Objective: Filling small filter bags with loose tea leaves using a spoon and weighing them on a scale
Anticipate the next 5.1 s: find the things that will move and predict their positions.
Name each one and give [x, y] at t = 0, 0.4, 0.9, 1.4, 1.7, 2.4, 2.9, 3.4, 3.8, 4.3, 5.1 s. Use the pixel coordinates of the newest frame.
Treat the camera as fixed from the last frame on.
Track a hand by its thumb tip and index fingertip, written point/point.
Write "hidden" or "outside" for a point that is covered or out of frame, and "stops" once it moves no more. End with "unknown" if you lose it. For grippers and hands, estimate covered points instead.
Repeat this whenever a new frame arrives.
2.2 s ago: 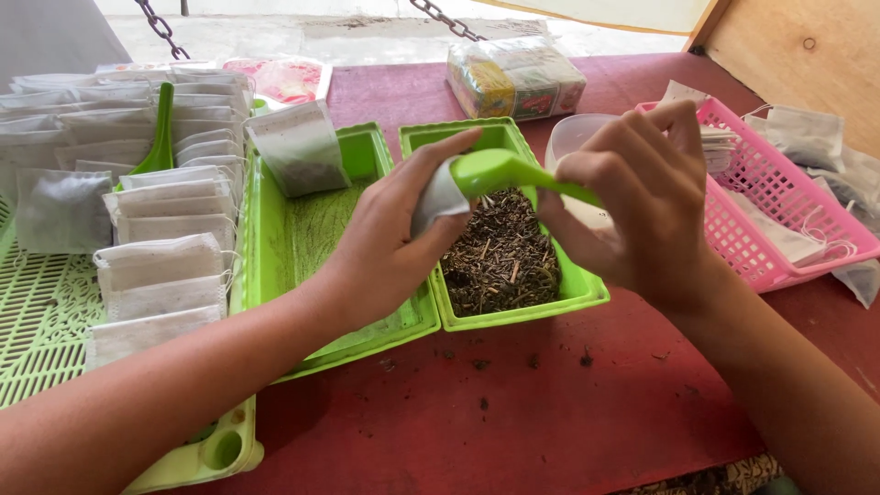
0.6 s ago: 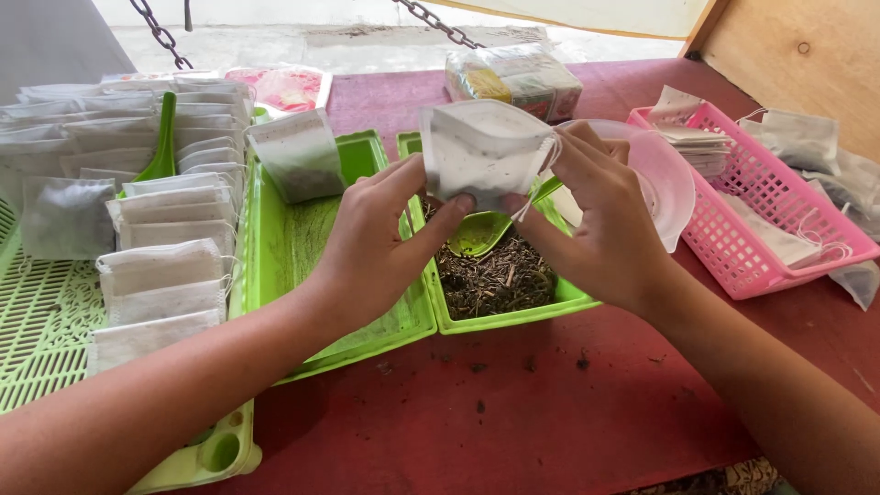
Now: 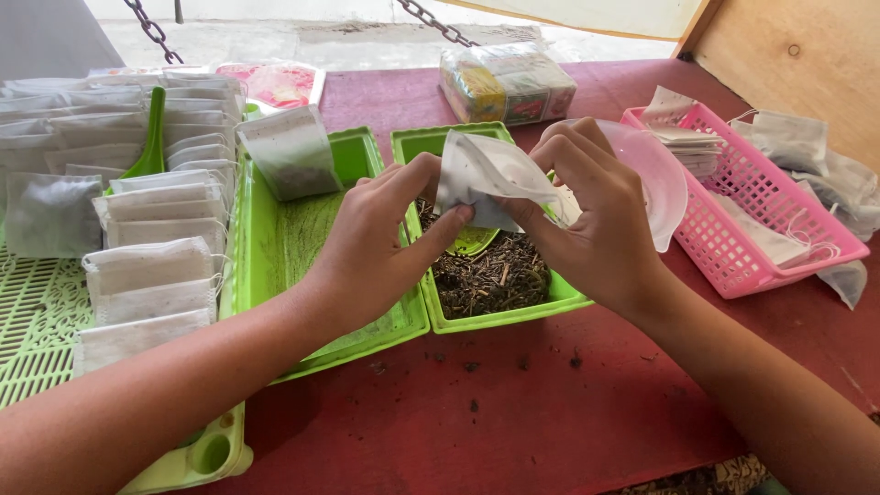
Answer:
white filter bag with tea leaves: [488, 179] [486, 166] [484, 156] [476, 145] [474, 144] [515, 120] [502, 135] [490, 145] [483, 160] [474, 176] [487, 168]
left hand: [466, 211]/[433, 209] [461, 203]/[430, 199] [460, 202]/[436, 197] [463, 197]/[455, 174] [447, 188]/[448, 189] [456, 188]/[447, 194] [474, 221]/[455, 205] [465, 212]/[438, 214] [473, 228]/[473, 190] [473, 234]/[453, 224] [472, 226]/[459, 219]
right hand: [490, 192]/[526, 192] [500, 180]/[513, 173] [491, 203]/[512, 202] [489, 211]/[498, 222] [490, 212]/[495, 229] [505, 194]/[500, 226] [510, 201]/[514, 223] [495, 216]/[492, 215] [500, 219]/[511, 236] [491, 232]/[497, 247] [483, 234]/[509, 237]

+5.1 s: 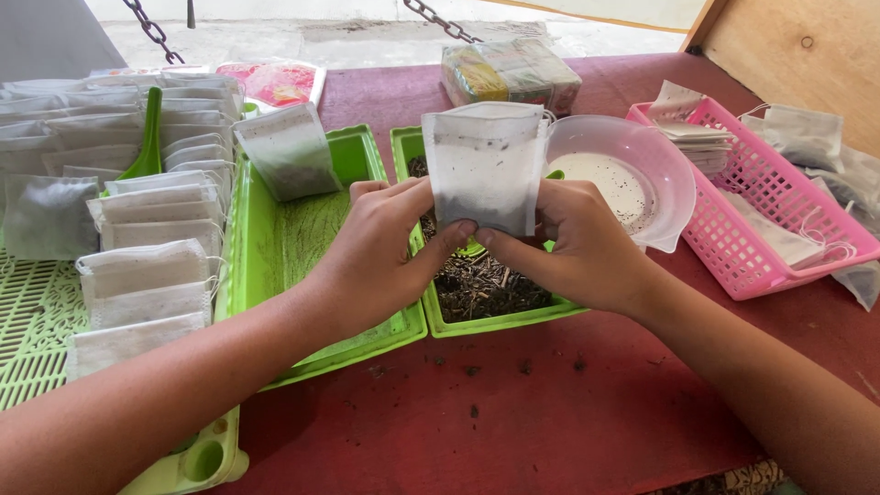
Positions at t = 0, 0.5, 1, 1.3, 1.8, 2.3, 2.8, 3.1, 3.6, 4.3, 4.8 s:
white filter bag with tea leaves: [485, 168] [493, 169] [486, 151] [483, 162] [496, 151] [486, 179] [481, 190] [482, 186] [485, 203] stops
left hand: [469, 228]/[456, 221] [469, 228]/[465, 216] [460, 211]/[434, 220] [465, 212]/[444, 216] [463, 207]/[444, 195] [466, 204]/[465, 187] [464, 212]/[456, 208] [470, 216]/[475, 185] [473, 222]/[458, 209] [461, 218]/[450, 211] [465, 216]/[460, 203]
right hand: [481, 236]/[508, 239] [494, 227]/[491, 223] [498, 200]/[494, 213] [493, 206]/[498, 234] [508, 203]/[502, 184] [502, 208]/[485, 183] [491, 213]/[476, 185] [494, 219]/[485, 188] [492, 214]/[499, 216] [496, 217]/[507, 230] [496, 219]/[496, 216]

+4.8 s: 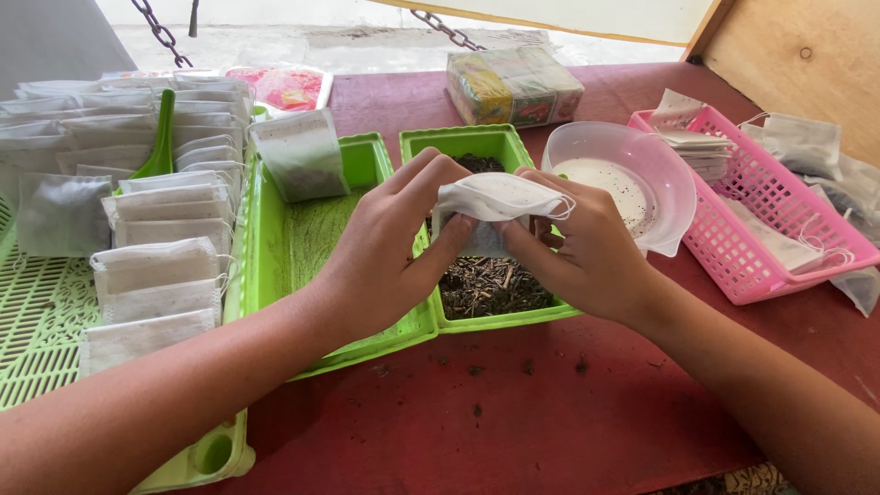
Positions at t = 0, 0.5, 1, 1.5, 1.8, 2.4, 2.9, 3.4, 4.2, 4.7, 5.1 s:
white filter bag with tea leaves: [492, 208] [486, 195] [488, 201] [488, 198] [483, 210] [478, 216] [481, 219] [490, 195] [630, 157] [552, 212] [380, 187]
left hand: [473, 215]/[469, 203] [473, 204]/[454, 195] [483, 214]/[450, 211] [475, 202]/[451, 211] [471, 201]/[441, 220] [476, 203]/[455, 184] [467, 197]/[461, 196] [482, 206]/[460, 203] [633, 185]/[630, 148] [475, 211]/[541, 192] [363, 185]/[355, 164]
right hand: [503, 219]/[503, 216] [504, 214]/[493, 199] [507, 197]/[507, 207] [497, 208]/[494, 202] [490, 214]/[515, 224] [493, 212]/[500, 211] [497, 207]/[496, 211] [506, 207]/[536, 221] [627, 174]/[638, 133] [600, 225]/[563, 186] [405, 167]/[431, 186]

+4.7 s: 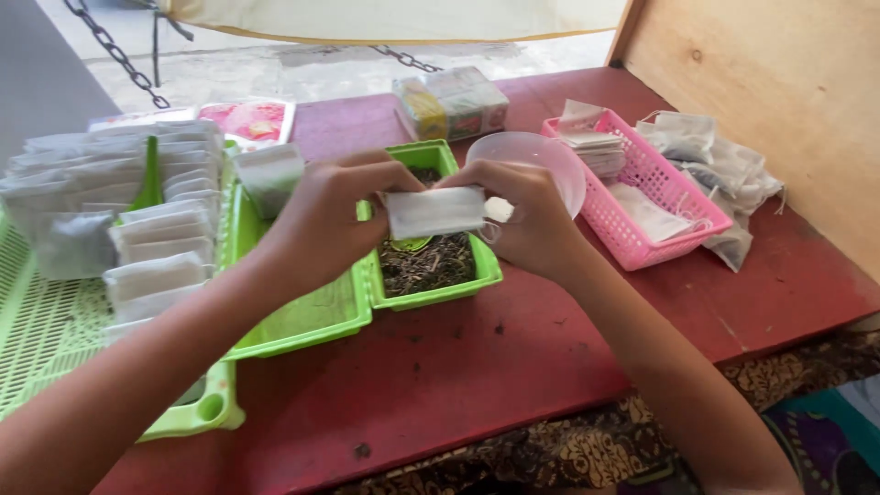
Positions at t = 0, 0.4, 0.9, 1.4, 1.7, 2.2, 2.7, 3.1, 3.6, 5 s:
white filter bag with tea leaves: [436, 212] [328, 202] [341, 214] [260, 178] [252, 162] [251, 176] [258, 188] [275, 200] [276, 189] [277, 184]
left hand: [383, 215]/[425, 199] [305, 203]/[299, 189] [299, 198]/[297, 206] [223, 160]/[241, 170] [227, 147]/[231, 142] [198, 158]/[198, 149] [235, 189]/[219, 175] [248, 195]/[235, 185] [264, 199]/[250, 160] [511, 160]/[514, 155]
right hand: [475, 218]/[437, 194] [327, 190]/[350, 201] [337, 202]/[343, 202] [275, 157]/[262, 162] [265, 162]/[259, 144] [263, 193]/[257, 174] [277, 185]/[249, 166] [340, 161]/[332, 127] [478, 112]/[473, 112] [622, 145]/[620, 141]

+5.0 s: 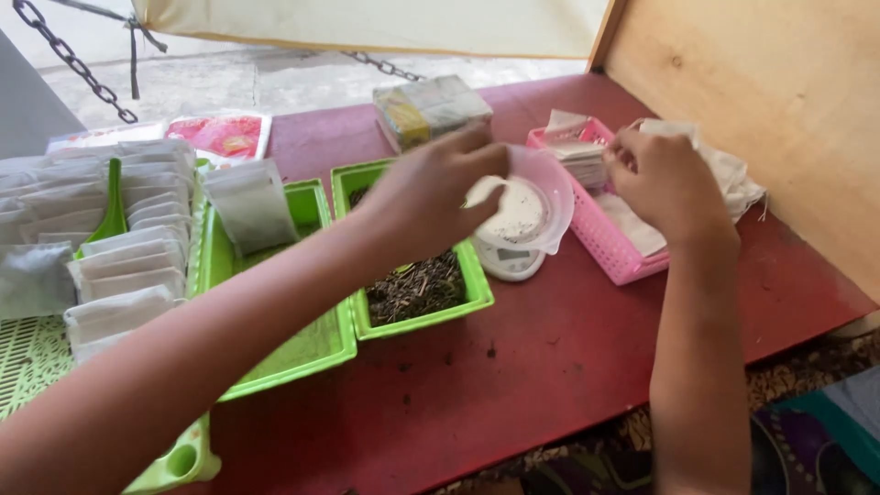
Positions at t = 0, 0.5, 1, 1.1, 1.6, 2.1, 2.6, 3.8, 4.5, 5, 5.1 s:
empty white drawstring filter bag: hidden hidden hidden [615, 142] [604, 133] [588, 126] [593, 122] [325, 212] [362, 261] [373, 247] [372, 250]
left hand: [502, 188]/[505, 182] [596, 158]/[601, 154] [584, 162]/[587, 150] [600, 159]/[593, 146] [585, 137]/[587, 122] [601, 113]/[570, 104] [610, 127]/[575, 116] [312, 189]/[297, 167] [342, 237]/[386, 222] [373, 272]/[378, 211] [382, 276]/[368, 195]
right hand: [613, 164]/[610, 159] [611, 208]/[607, 194] [621, 155]/[627, 144] [628, 151]/[633, 134] [625, 146]/[638, 101] [633, 152]/[639, 111] [586, 144]/[620, 109] [452, 147]/[442, 129] [389, 248]/[382, 245] [400, 242]/[397, 251] [401, 244]/[395, 245]

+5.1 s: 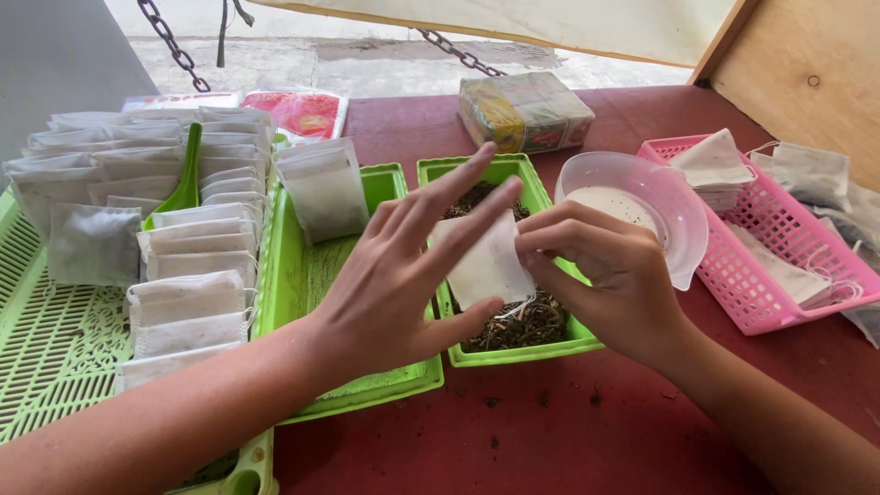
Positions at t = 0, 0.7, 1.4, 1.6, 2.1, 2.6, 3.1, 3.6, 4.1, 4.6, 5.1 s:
green plastic spoon: [516, 255] [516, 255] [516, 255] [516, 255] [516, 255] [510, 244] [515, 203] [528, 229] [523, 278] [531, 273] [527, 245]
empty white drawstring filter bag: [484, 260] [488, 209] [478, 256] [478, 263] [470, 251] [453, 233] [446, 240] [431, 221] [431, 221] [438, 233] [442, 238]
left hand: [500, 295]/[511, 191] [427, 253]/[437, 153] [473, 302]/[498, 187] [484, 307]/[509, 201] [472, 286]/[475, 221] [452, 269]/[466, 188] [459, 277]/[459, 199] [453, 249]/[440, 180] [449, 249]/[439, 174] [450, 267]/[445, 194] [455, 267]/[455, 193]
right hand: [522, 256]/[516, 257] [536, 240]/[532, 208] [516, 276]/[506, 251] [512, 280]/[501, 255] [532, 235]/[518, 232] [550, 236]/[550, 215] [559, 215]/[556, 192] [566, 221]/[556, 216] [558, 244]/[539, 241] [553, 249]/[541, 252] [563, 230]/[543, 233]

